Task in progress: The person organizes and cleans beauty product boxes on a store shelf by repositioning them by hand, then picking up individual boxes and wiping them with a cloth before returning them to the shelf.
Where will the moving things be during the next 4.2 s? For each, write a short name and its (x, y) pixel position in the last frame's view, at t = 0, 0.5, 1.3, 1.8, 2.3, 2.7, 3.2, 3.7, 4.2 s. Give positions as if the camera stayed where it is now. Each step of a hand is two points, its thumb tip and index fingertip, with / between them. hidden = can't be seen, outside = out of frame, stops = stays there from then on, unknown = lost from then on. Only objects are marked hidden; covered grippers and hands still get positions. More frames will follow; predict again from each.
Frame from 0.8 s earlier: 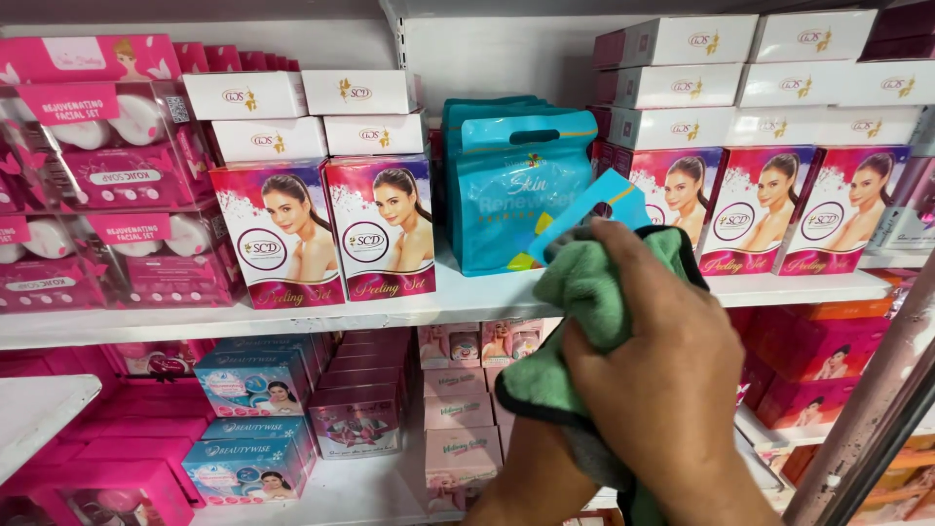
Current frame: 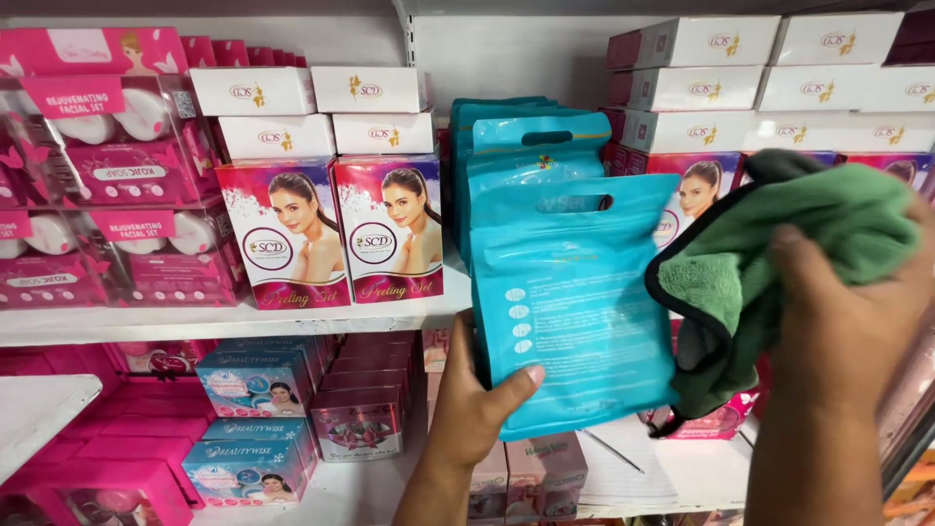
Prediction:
teal Skin Renew Set pouch: (570, 307) (549, 261) (558, 249) (580, 228) (582, 216) (571, 219) (543, 215) (540, 201) (536, 189)
green cleaning cloth with black trim: (767, 263) (503, 377) (621, 379) (658, 347) (666, 290) (658, 285) (612, 313) (558, 311) (573, 269)
left hand: (538, 373)/(511, 311) (481, 356)/(491, 318) (580, 350)/(517, 285) (692, 397)/(616, 312) (648, 370)/(622, 296) (656, 361)/(632, 296) (585, 318)/(562, 269) (531, 298)/(504, 248) (524, 284)/(493, 222)
right hand: (777, 232)/(834, 186) (495, 377)/(501, 290) (624, 383)/(630, 294) (632, 305)/(655, 231) (652, 251)/(690, 207) (648, 241)/(661, 211) (641, 274)/(688, 225) (547, 300)/(573, 232) (602, 250)/(644, 191)

